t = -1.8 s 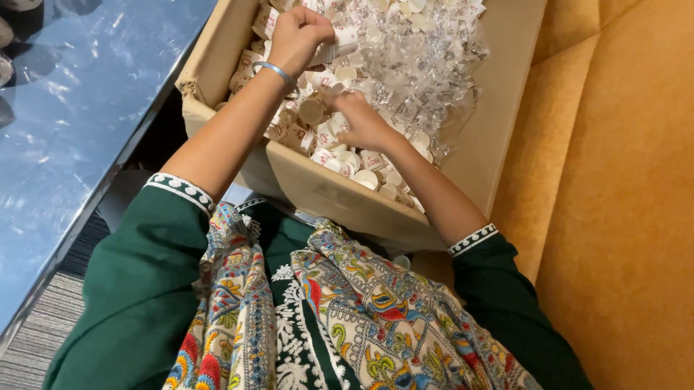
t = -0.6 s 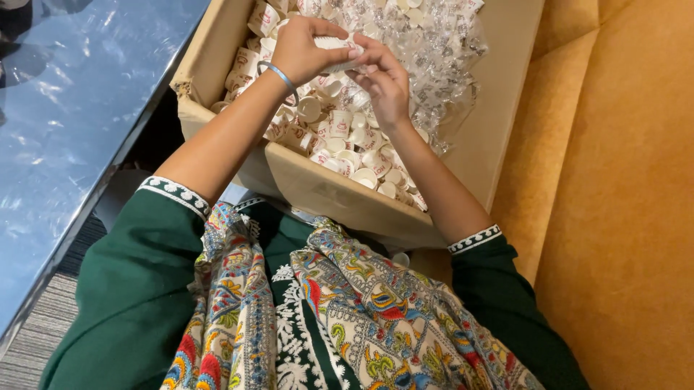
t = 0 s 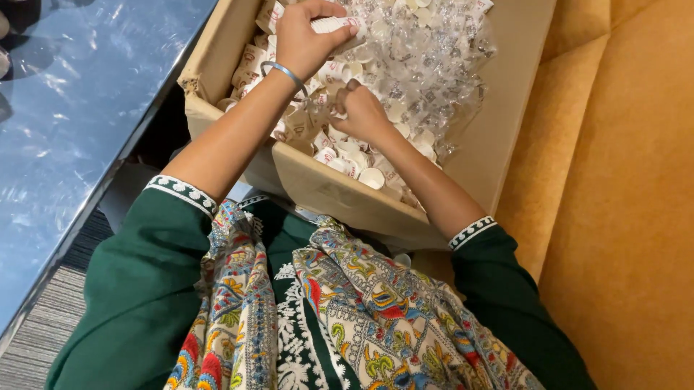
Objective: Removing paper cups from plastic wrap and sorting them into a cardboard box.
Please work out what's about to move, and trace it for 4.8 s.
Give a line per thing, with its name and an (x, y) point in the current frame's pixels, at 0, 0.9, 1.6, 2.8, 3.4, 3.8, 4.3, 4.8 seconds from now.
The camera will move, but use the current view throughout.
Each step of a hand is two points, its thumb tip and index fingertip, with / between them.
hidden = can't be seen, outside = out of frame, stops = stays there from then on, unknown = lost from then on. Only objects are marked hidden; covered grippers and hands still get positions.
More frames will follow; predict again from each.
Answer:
stack of white paper cups: (334, 29) (335, 33) (338, 45) (342, 62) (342, 54) (338, 60) stops
small white paper cup: (337, 110) (379, 77) hidden hidden hidden hidden hidden hidden
small white paper cup: hidden hidden hidden hidden (346, 111) (362, 59) (368, 53) hidden
left hand: (352, 29)/(340, 17) (348, 31)/(337, 20) (350, 38)/(341, 27) (357, 61)/(353, 51) (350, 50)/(343, 40) (346, 45)/(344, 41) (355, 53)/(352, 54) (352, 54)/(339, 62)
right hand: (334, 123)/(342, 109) (370, 79)/(382, 53) (349, 121)/(337, 102) (372, 65)/(387, 44) (336, 115)/(344, 92) (360, 71)/(366, 48) (369, 63)/(374, 29) (375, 139)/(376, 137)

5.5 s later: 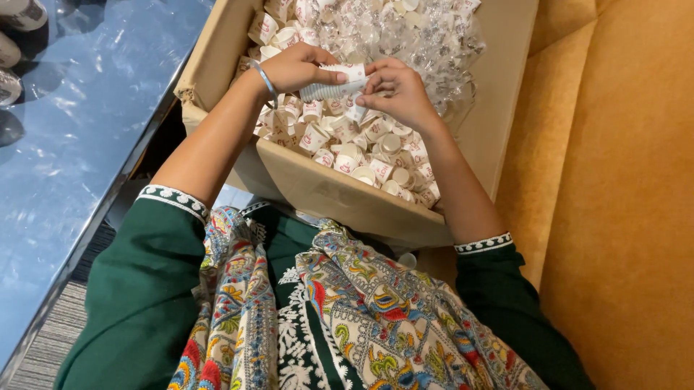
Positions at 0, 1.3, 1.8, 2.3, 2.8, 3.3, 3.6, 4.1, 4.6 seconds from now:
stack of white paper cups: (333, 81) (330, 64) (329, 78) (331, 75) (321, 61) (323, 70) (329, 68) (323, 55) (324, 70)
small white paper cup: hidden (342, 117) (358, 102) hidden hidden hidden hidden hidden hidden
small white paper cup: hidden hidden hidden hidden (325, 125) (358, 68) (353, 63) hidden hidden
small white paper cup: hidden hidden hidden hidden hidden hidden hidden (312, 138) (341, 99)
left hand: (343, 83)/(340, 78) (338, 69)/(331, 55) (335, 84)/(331, 69) (337, 84)/(326, 62) (327, 59)/(314, 50) (333, 73)/(321, 56) (342, 76)/(331, 60) (338, 58)/(320, 46) (337, 69)/(322, 59)
right hand: (359, 101)/(369, 93) (340, 106)/(348, 105) (354, 106)/(363, 92) (382, 56)/(374, 27) (334, 136)/(324, 115) (353, 86)/(365, 55) (351, 74)/(370, 44) (309, 147)/(300, 130) (328, 107)/(329, 91)

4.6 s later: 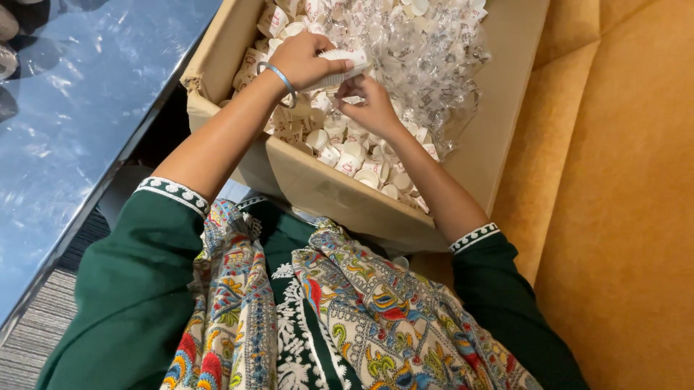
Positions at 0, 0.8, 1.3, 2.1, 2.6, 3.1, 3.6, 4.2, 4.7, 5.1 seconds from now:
stack of white paper cups: (334, 68) (331, 73) (330, 67) (324, 41) (331, 62) (332, 68) (331, 59) (329, 61) (331, 58) (329, 51)
small white paper cup: (349, 97) (356, 68) (356, 59) hidden hidden hidden hidden hidden hidden hidden
small white paper cup: hidden hidden hidden (320, 96) (380, 42) (371, 52) (352, 50) hidden hidden hidden
small white paper cup: hidden hidden hidden hidden hidden hidden hidden (353, 99) (359, 87) (354, 75)
left hand: (348, 67)/(332, 56) (344, 70)/(329, 55) (344, 69)/(333, 50) (347, 45)/(329, 48) (353, 65)/(335, 61) (352, 79)/(336, 69) (353, 66)/(340, 52) (352, 66)/(335, 61) (353, 64)/(335, 58) (354, 56)/(334, 51)
right hand: (336, 105)/(337, 89) (350, 84)/(357, 80) (375, 62)/(371, 62) (323, 121)/(320, 101) (395, 36)/(376, 23) (386, 38)/(359, 36) (363, 43)/(342, 39) (348, 114)/(352, 108) (351, 96)/(348, 71) (363, 74)/(372, 45)

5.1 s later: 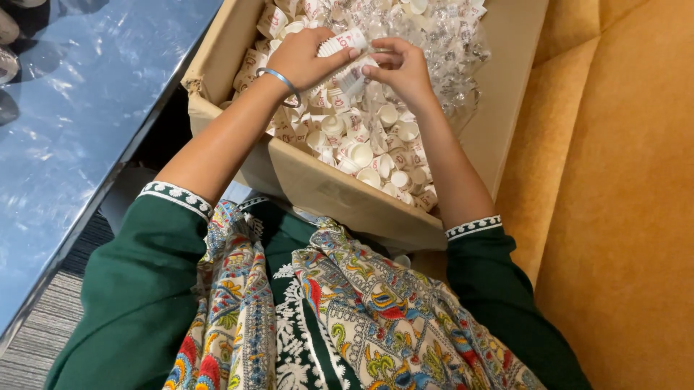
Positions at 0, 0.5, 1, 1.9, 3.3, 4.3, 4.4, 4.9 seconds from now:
stack of white paper cups: (331, 51) (330, 52) (329, 64) (332, 53) (334, 53) (333, 62) (330, 68) (329, 56)
small white paper cup: (356, 75) (376, 60) (370, 43) hidden hidden hidden hidden hidden
small white paper cup: hidden hidden hidden hidden (337, 94) (367, 75) (364, 56) hidden
left hand: (355, 56)/(336, 50) (354, 55)/(336, 49) (354, 65)/(340, 55) (353, 59)/(334, 51) (353, 62)/(337, 48) (351, 70)/(337, 57) (351, 73)/(334, 61) (346, 65)/(328, 46)
right hand: (365, 73)/(374, 45) (379, 61)/(390, 23) (380, 43)/(381, 26) (344, 90)/(353, 73) (339, 101)/(349, 94) (360, 75)/(364, 75) (370, 63)/(373, 66) (380, 57)/(379, 55)

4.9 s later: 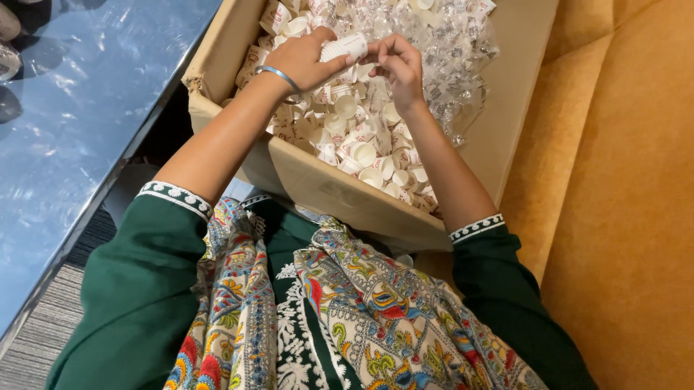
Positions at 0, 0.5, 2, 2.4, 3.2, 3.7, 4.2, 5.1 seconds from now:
stack of white paper cups: (333, 54) (333, 65) (389, 44) (396, 40) (358, 60) (356, 80) (351, 84) (331, 65)
clear printed plastic sleeve: hidden hidden hidden (360, 97) outside (296, 3) (328, 14) (316, 3)
left hand: (350, 63)/(332, 44) (350, 67)/(332, 54) (364, 51)/(353, 64) (369, 101)/(350, 92) outside outside outside (330, 28)/(324, 12)
right hand: (384, 55)/(383, 53) (358, 81)/(366, 85) (365, 79)/(404, 4) (376, 78)/(408, 1) (358, 122)/(367, 25) (377, 142)/(358, 45) (364, 142)/(345, 53) (334, 118)/(327, 49)

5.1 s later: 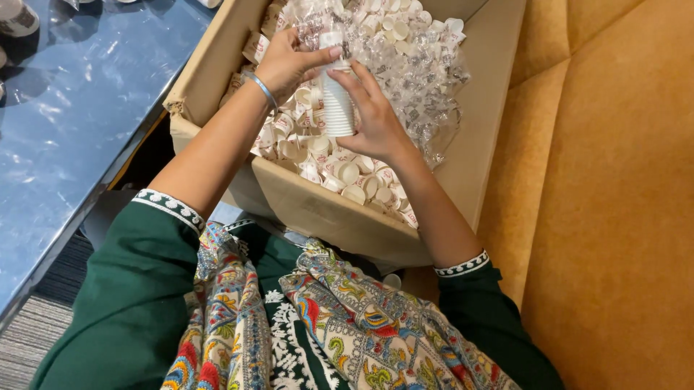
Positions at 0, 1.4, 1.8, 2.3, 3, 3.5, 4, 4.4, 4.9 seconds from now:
stack of white paper cups: (336, 87) (340, 69) (354, 59) (343, 60) (344, 62) (358, 52) (326, 30) (389, 94) (398, 82)
clear printed plastic sleeve: (323, 32) (332, 27) (344, 37) (342, 57) (345, 65) (359, 58) (328, 38) (384, 97) (390, 82)
left hand: (336, 54)/(329, 40) (347, 43)/(351, 51) (350, 53)/(364, 75) (355, 43)/(352, 51) (355, 48)/(356, 57) (380, 90)/(376, 85) (347, 50)/(344, 64) (379, 127)/(375, 119) (360, 84)/(355, 72)
right hand: (338, 135)/(335, 73) (342, 98)/(365, 72) (371, 83)/(385, 69) (362, 89)/(382, 73) (362, 85)/(373, 87) (377, 81)/(384, 85) (365, 100)/(373, 98) (397, 72)/(401, 72) (421, 67)/(407, 67)

